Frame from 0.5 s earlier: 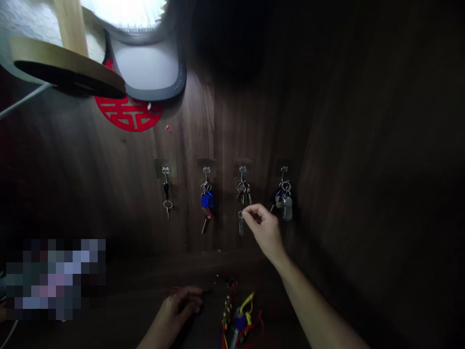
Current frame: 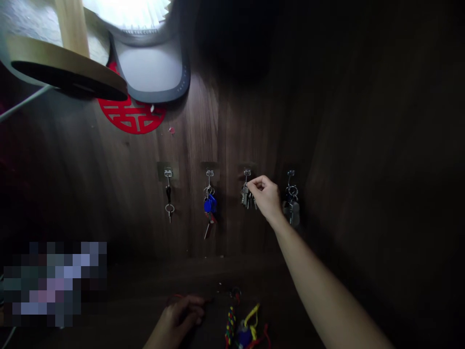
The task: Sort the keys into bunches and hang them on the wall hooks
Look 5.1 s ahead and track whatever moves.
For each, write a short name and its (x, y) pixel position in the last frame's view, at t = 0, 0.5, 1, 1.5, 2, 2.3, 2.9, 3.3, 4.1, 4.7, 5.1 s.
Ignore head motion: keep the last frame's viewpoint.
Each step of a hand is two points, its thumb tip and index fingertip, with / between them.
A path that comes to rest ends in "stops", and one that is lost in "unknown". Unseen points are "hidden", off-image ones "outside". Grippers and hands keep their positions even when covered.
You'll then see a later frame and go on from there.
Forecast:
brown leather loop keychain: hidden hidden hidden hidden hidden hidden (174, 305) (174, 305) (182, 324) (165, 303) (141, 304)
left hand: (201, 314)/(206, 305) (201, 314)/(206, 305) (200, 316)/(206, 307) (200, 315)/(207, 308) (200, 317)/(207, 312) (199, 319)/(207, 316) (201, 321)/(208, 324) (176, 294)/(179, 284) (179, 299)/(183, 292) (165, 286)/(165, 286) (145, 285)/(145, 278)
right hand: (249, 183)/(251, 187) (250, 184)/(251, 189) (253, 192)/(250, 190) (252, 208)/(247, 199) (249, 234)/(242, 220) (249, 261)/(239, 248) (253, 286)/(243, 283) (251, 290)/(240, 290) (240, 294)/(232, 288) (240, 298)/(233, 294) (241, 298)/(233, 294)

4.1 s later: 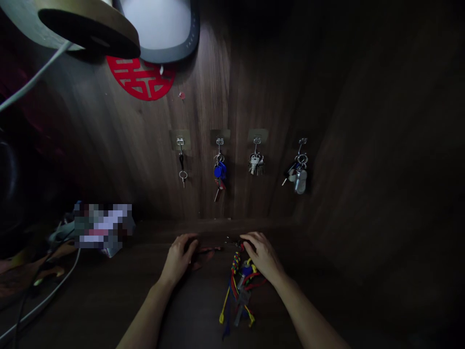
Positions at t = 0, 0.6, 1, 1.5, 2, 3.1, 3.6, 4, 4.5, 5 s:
brown leather loop keychain: (201, 254) (188, 236) (169, 236) (173, 233) (174, 239) stops
multicolored braided keychain with keys: (235, 263) (235, 263) (235, 263) (235, 263) (235, 263) (226, 251) (222, 259) stops
blue key with yellow cord: (246, 269) (246, 269) (246, 269) (246, 269) (248, 270) (256, 253) (256, 254) (253, 254) (253, 254) (249, 257)
left hand: (196, 242)/(199, 238) (185, 231)/(184, 232) (168, 232)/(168, 228) (174, 237)/(170, 228) (194, 246)/(194, 245) (220, 262)/(226, 265) (214, 254)/(214, 260) (180, 240)/(185, 240) (184, 247)/(183, 250) (197, 250)/(204, 251)
right hand: (246, 242)/(239, 238) (246, 246)/(240, 243) (246, 245)/(240, 243) (246, 245)/(240, 244) (252, 258)/(248, 253) (268, 240)/(261, 239) (262, 243)/(250, 239) (255, 240)/(247, 240) (254, 239)/(246, 241) (249, 240)/(240, 243)

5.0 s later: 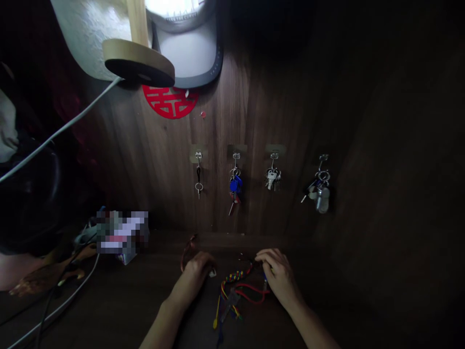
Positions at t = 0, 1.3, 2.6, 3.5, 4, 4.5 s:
single key with small red loop: (212, 272) (214, 273) (200, 178) (200, 182) stops
left hand: (210, 266)/(217, 269) (218, 242)/(219, 260) (200, 168)/(201, 165) (202, 221)/(201, 216) (229, 272)/(232, 265) (230, 287)/(235, 276)
right hand: (265, 261)/(256, 264) (243, 266)/(241, 272) (246, 263)/(244, 270) (247, 263)/(245, 270) (256, 259)/(253, 265) (269, 253)/(265, 254)

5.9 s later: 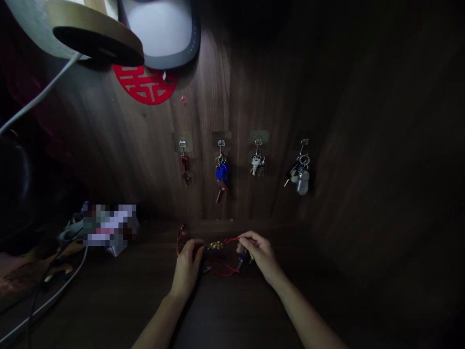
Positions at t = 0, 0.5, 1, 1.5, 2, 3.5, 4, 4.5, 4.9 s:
multicolored braided keychain with keys: (215, 245) (217, 256) (207, 250) (203, 247) (202, 246) (195, 200) (181, 166) (175, 165) (180, 174)
left hand: (202, 247)/(205, 246) (225, 267)/(226, 246) (211, 250)/(214, 253) (206, 247)/(208, 247) (205, 248)/(208, 243) (215, 191)/(211, 191) (194, 152)/(193, 149) (181, 156)/(177, 155) (180, 168)/(179, 163)
right hand: (240, 238)/(238, 241) (230, 245)/(227, 248) (225, 260)/(223, 248) (230, 245)/(230, 248) (238, 235)/(239, 244) (239, 238)/(233, 232) (239, 236)/(233, 235) (239, 236)/(234, 237) (239, 237)/(234, 239)

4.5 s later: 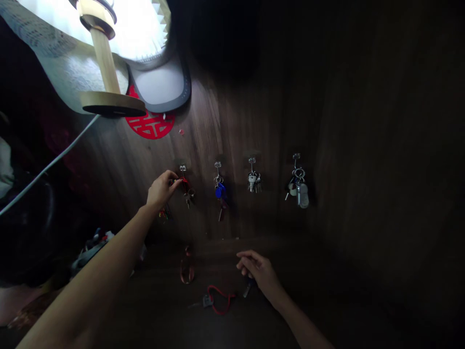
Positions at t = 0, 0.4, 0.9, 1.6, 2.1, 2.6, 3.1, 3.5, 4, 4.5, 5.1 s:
multicolored braided keychain with keys: (177, 189) (181, 197) stops
key on red cord loop: (214, 300) (214, 300) (214, 300) (214, 300) (214, 300) (209, 297) (222, 280) (224, 278) (215, 280) (216, 275) (197, 246)
left hand: (181, 181)/(178, 180) (182, 192)/(181, 186) (185, 213)/(185, 211) (197, 253)/(197, 248) (201, 272)/(207, 272) (200, 271)/(204, 274) (231, 305)/(224, 275) (226, 290)/(225, 280) (213, 266)/(216, 274) (208, 258)/(211, 265) (199, 235)/(199, 242)
right hand: (241, 257)/(238, 258) (241, 258)/(237, 260) (242, 258)/(238, 260) (247, 253)/(245, 254) (252, 250)/(250, 251) (224, 300)/(224, 297) (229, 272)/(229, 274) (228, 271)/(230, 270) (226, 270)/(223, 271) (220, 283)/(216, 281) (226, 271)/(225, 274)

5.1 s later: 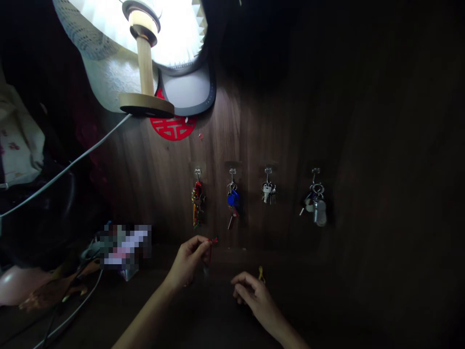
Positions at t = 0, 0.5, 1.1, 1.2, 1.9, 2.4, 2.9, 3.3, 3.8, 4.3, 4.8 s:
key on red cord loop: (209, 253) (201, 213) (198, 189) (198, 188) (198, 193) stops
blue key with yellow cord: (261, 276) (261, 276) (261, 276) (261, 276) (261, 276) (261, 276) (261, 276) (261, 276) (261, 276) (253, 293) (249, 294)
left hand: (211, 242)/(209, 248) (200, 209)/(202, 206) (198, 184)/(199, 180) (200, 185)/(201, 182) (197, 199)/(194, 192) (197, 221)/(195, 210) (206, 267)/(209, 254) (214, 294)/(226, 288) (213, 295)/(224, 296) (210, 291)/(221, 290) (146, 250)/(145, 239)
right hand: (235, 283)/(232, 287) (234, 284)/(233, 289) (234, 285)/(234, 291) (235, 286)/(234, 290) (234, 286)/(234, 291) (236, 286)/(234, 293) (239, 282)/(237, 288) (252, 271)/(250, 273) (269, 266)/(267, 263) (259, 278)/(256, 281) (256, 278)/(254, 281)

